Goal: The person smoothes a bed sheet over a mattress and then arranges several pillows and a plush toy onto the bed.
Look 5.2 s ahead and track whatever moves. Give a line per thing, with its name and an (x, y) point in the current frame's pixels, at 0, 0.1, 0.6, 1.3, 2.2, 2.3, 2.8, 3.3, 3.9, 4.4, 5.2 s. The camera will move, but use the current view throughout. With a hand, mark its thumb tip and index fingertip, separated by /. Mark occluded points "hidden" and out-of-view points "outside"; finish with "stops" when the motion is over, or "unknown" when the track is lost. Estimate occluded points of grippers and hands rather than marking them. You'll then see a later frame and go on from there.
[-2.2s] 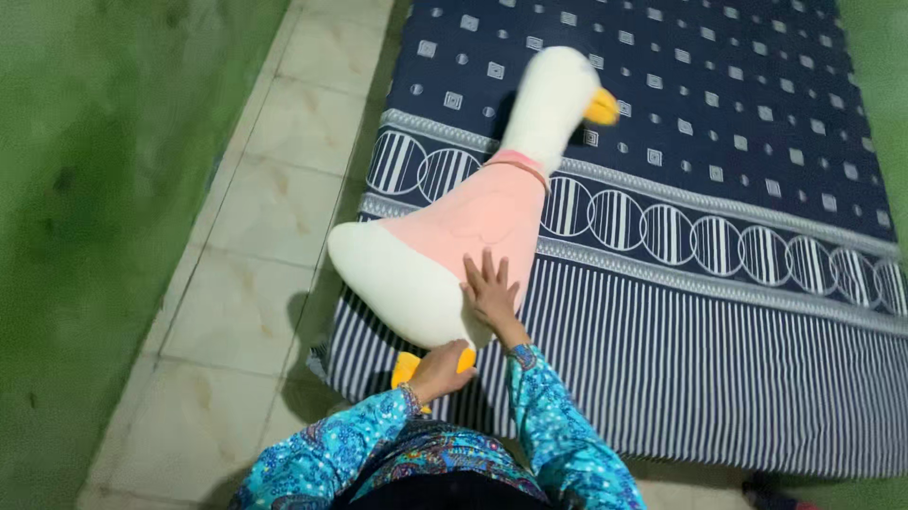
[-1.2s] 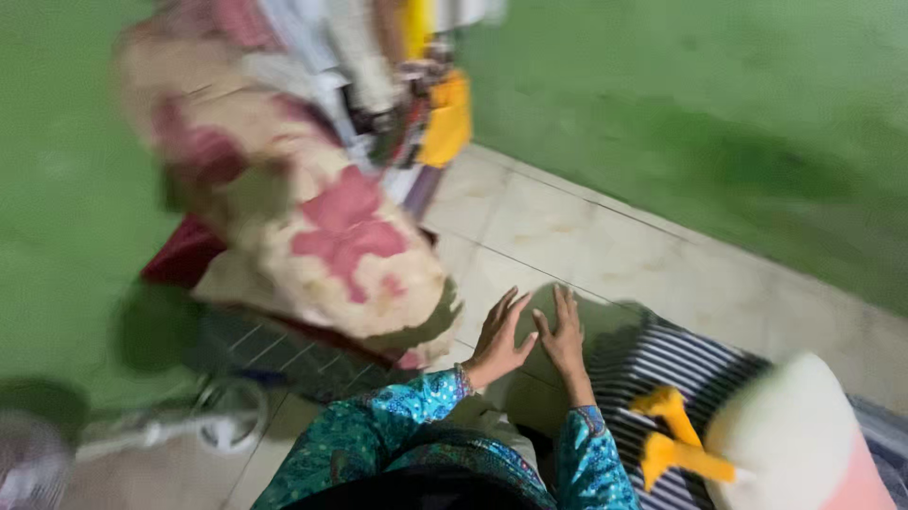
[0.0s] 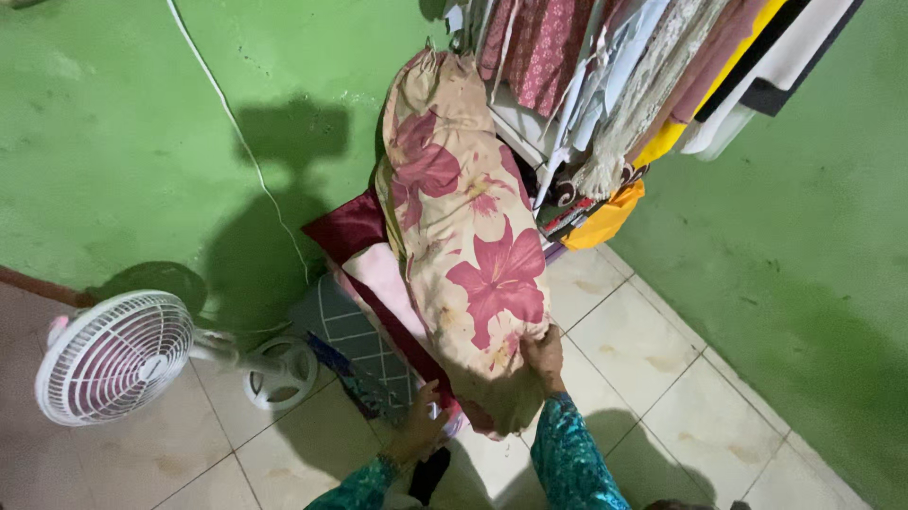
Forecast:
beige floral bolster: (465, 241) (461, 251) (456, 255) (523, 441) outside outside outside stops
left hand: (449, 411)/(435, 381) (448, 409)/(434, 383) (421, 331)/(448, 334) (549, 402)/(560, 398) outside outside outside (475, 377)/(453, 346) (451, 271)/(415, 264) (445, 243)/(437, 253) (455, 224)/(462, 224)
right hand: (519, 335)/(541, 328) (523, 329)/(529, 335) (528, 327)/(533, 346) outside outside outside outside outside (511, 431)/(536, 408) (518, 472)/(535, 453) (533, 503)/(547, 490)

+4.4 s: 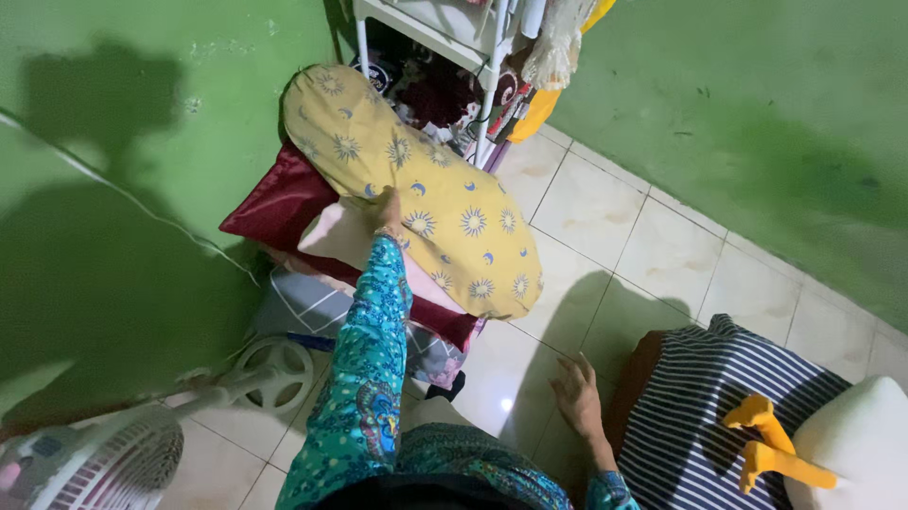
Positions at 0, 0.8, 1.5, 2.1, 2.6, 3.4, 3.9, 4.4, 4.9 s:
yellow sun-and-moon bolster: (414, 191) (415, 179) (510, 217) outside outside outside stops
folded pale pink blanket: (355, 241) (355, 241) (355, 241) (355, 241) (355, 241) (355, 241) (402, 239) (420, 233) (633, 350)
left hand: (394, 188)/(388, 200) (399, 165)/(406, 162) (511, 321)/(517, 307) outside outside (533, 344)/(500, 306) (399, 282)/(400, 281) (437, 284)/(438, 256) (567, 394)/(580, 372)
right hand: (553, 382)/(562, 360) (574, 400)/(581, 384) (641, 401)/(664, 365) outside outside (561, 374)/(582, 338) (508, 357)/(521, 320) (520, 348)/(535, 321) (712, 448)/(681, 413)

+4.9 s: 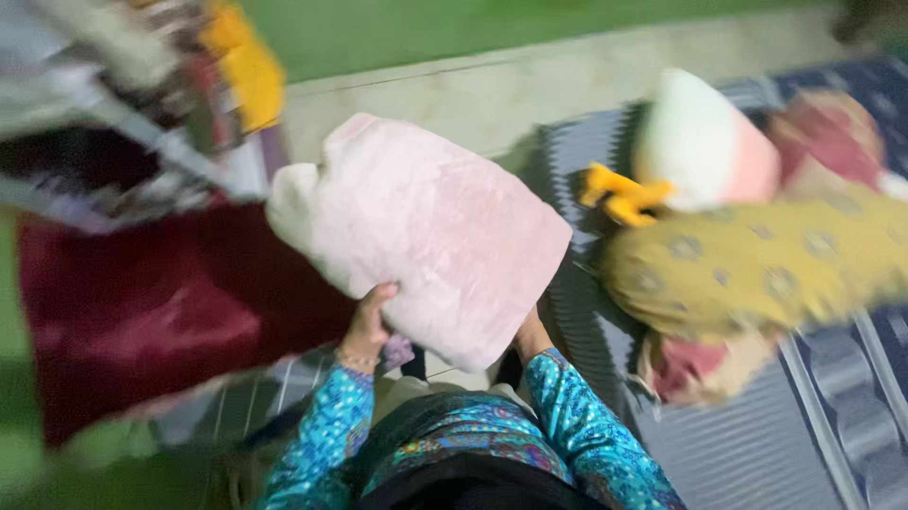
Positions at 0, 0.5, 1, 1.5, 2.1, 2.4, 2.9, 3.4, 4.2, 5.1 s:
folded pale pink blanket: (423, 238) (593, 257) outside (811, 226) (816, 219) stops
maroon satin pillow: (170, 312) (170, 312) (170, 312) (170, 312) (170, 312) (170, 312) (169, 310) (146, 293) (578, 467) outside
left hand: (399, 317)/(393, 293) (533, 301)/(544, 300) outside (809, 315)/(832, 262) (640, 265)/(617, 226) (435, 281)/(388, 274) (294, 319)/(280, 356) (252, 310)/(254, 314) (555, 474)/(557, 458) outside
right hand: (504, 266)/(484, 254) (771, 423)/(730, 376) outside (852, 307)/(840, 301) (665, 254)/(702, 228) (465, 289)/(465, 253) (340, 310)/(331, 283) (357, 306)/(357, 279) (632, 361)/(593, 368) outside

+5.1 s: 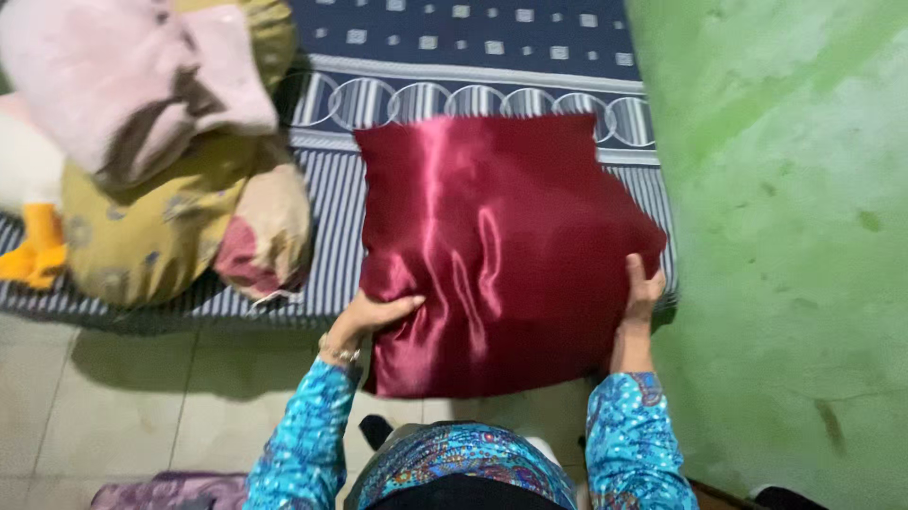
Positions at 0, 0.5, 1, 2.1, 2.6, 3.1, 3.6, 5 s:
maroon satin pillow: (504, 255) (611, 113) (583, 138) (582, 133) (583, 132) (519, 132) stops
left hand: (416, 304)/(406, 265) (548, 162)/(507, 140) (515, 225)/(495, 224) (522, 203)/(524, 207) (494, 262)/(480, 257) (420, 297)/(388, 297) (328, 449)/(293, 469) (195, 291)/(153, 295)
right hand: (635, 253)/(644, 250) (682, 142)/(710, 133) (634, 204)/(656, 202) (645, 207)/(669, 202) (573, 206)/(584, 177) (436, 286)/(416, 254) (333, 455)/(284, 453) (213, 215)/(200, 179)

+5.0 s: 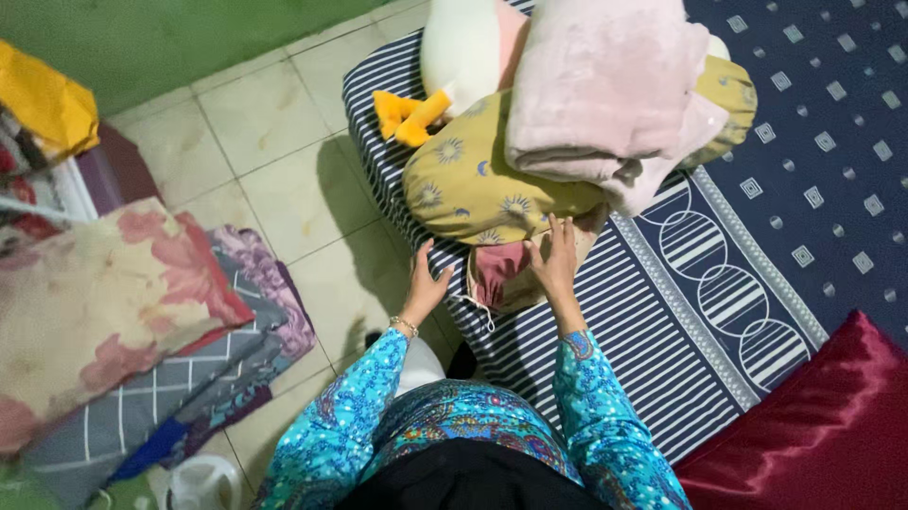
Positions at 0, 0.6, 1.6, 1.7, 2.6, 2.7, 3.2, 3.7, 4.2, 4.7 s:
cream floral pillow: (99, 312) (99, 312) (99, 312) (99, 312) (72, 315) (54, 307) (123, 285) (340, 247) (607, 338) (668, 334)
pink fruit-print pillow: (220, 315) (220, 315) (220, 315) (220, 315) (82, 349) (65, 354) outside (76, 321) (107, 306) (692, 136)
left hand: (453, 266)/(431, 238) (467, 206)/(442, 169) (268, 330)/(235, 334) (239, 332)/(208, 341) (132, 334)/(153, 325) (119, 347)/(143, 334) (149, 363)/(169, 348) (94, 371)/(109, 364) (46, 264)/(52, 247) (775, 308)/(819, 246)
right hand: (527, 243)/(553, 214) (503, 209)/(526, 182) (280, 298)/(273, 267) (253, 306)/(249, 277) (137, 284)/(155, 288) (112, 278)/(127, 278) (184, 262)/(194, 259) (372, 244)/(393, 227) (687, 333)/(718, 322) (876, 310)/outside

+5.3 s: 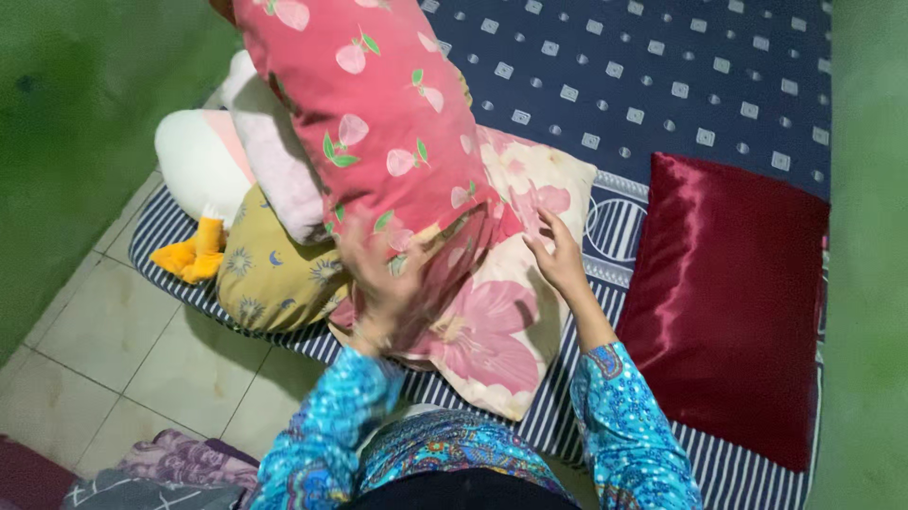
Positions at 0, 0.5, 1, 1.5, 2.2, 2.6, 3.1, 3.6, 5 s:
maroon satin pillow: (726, 305) (726, 305) (726, 305) (726, 305) (726, 305) (736, 302) (855, 229) (508, 133) (476, 193)
pink fruit-print pillow: (376, 142) (388, 155) (553, 177) (566, 210) (594, 244) (610, 244) (605, 258) (605, 258) (885, 199)
left hand: (413, 244)/(394, 225) (351, 117)/(347, 115) (522, 190)/(531, 167) (482, 205)/(466, 202) (504, 289)/(486, 280) (526, 287)/(507, 266) (645, 292)/(615, 226) (451, 214)/(433, 183) (681, 252)/(685, 235)
right hand: (526, 239)/(541, 209) (451, 208)/(461, 173) (646, 218)/(674, 214) (612, 303)/(598, 316) (677, 347)/(687, 347) (749, 375)/(720, 398) outside (543, 225)/(537, 213) outside

